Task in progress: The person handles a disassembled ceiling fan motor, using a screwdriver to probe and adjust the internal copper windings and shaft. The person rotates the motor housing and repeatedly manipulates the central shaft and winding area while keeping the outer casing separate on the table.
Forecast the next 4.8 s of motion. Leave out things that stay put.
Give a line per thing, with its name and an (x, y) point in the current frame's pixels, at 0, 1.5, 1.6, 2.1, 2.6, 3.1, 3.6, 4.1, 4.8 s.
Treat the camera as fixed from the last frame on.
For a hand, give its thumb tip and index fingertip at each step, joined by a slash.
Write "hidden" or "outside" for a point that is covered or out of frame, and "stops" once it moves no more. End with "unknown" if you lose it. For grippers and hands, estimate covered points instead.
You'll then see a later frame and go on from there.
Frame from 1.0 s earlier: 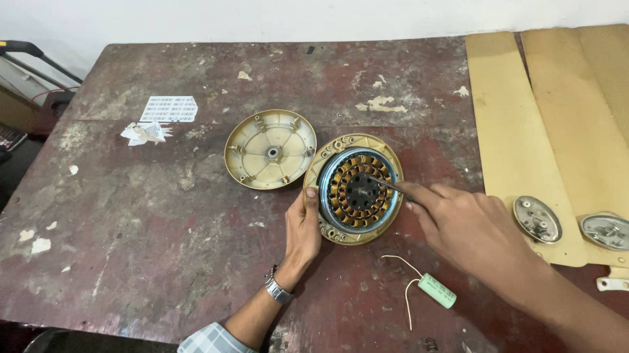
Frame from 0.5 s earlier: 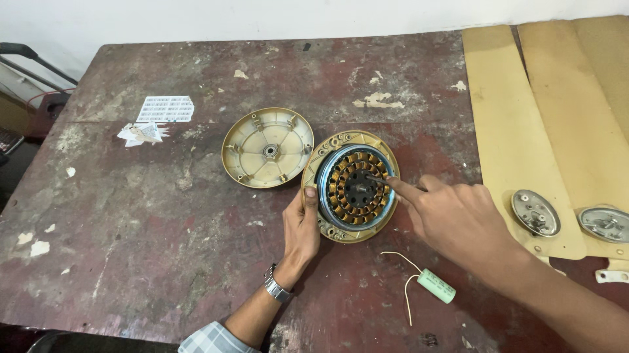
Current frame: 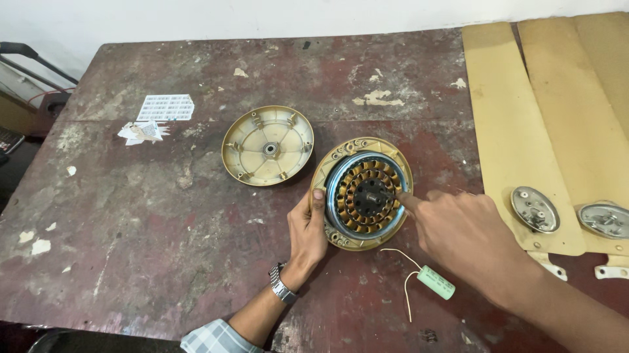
fan motor housing with copper windings: (363, 194) (349, 189) (348, 188) (347, 186) (346, 186) (346, 184) (351, 188) stops
dark-handled screwdriver: (395, 196) (382, 216) (380, 218) (380, 210) (377, 196) (394, 186) (397, 197) (391, 185) (396, 185)
left hand: (318, 191)/(330, 184) (308, 189)/(309, 175) stops
right hand: (426, 219)/(403, 192) (388, 220)/(386, 201) (377, 225)/(372, 211) (372, 219)/(370, 205) (369, 202)/(368, 190) (385, 189)/(388, 184) (381, 198)/(382, 190) (380, 192)/(385, 185) (379, 191)/(383, 180)

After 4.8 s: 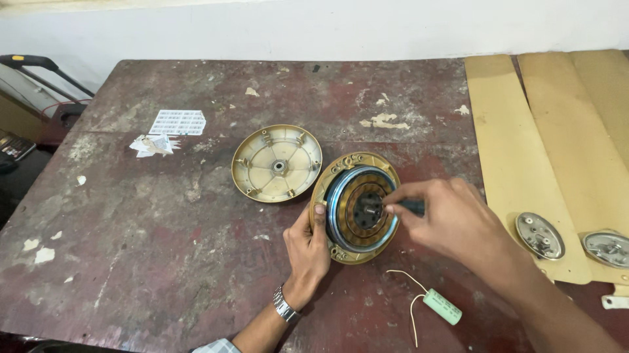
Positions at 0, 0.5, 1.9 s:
right hand: (389, 209)/(392, 198) (397, 225)/(394, 217) (382, 213)/(385, 199)

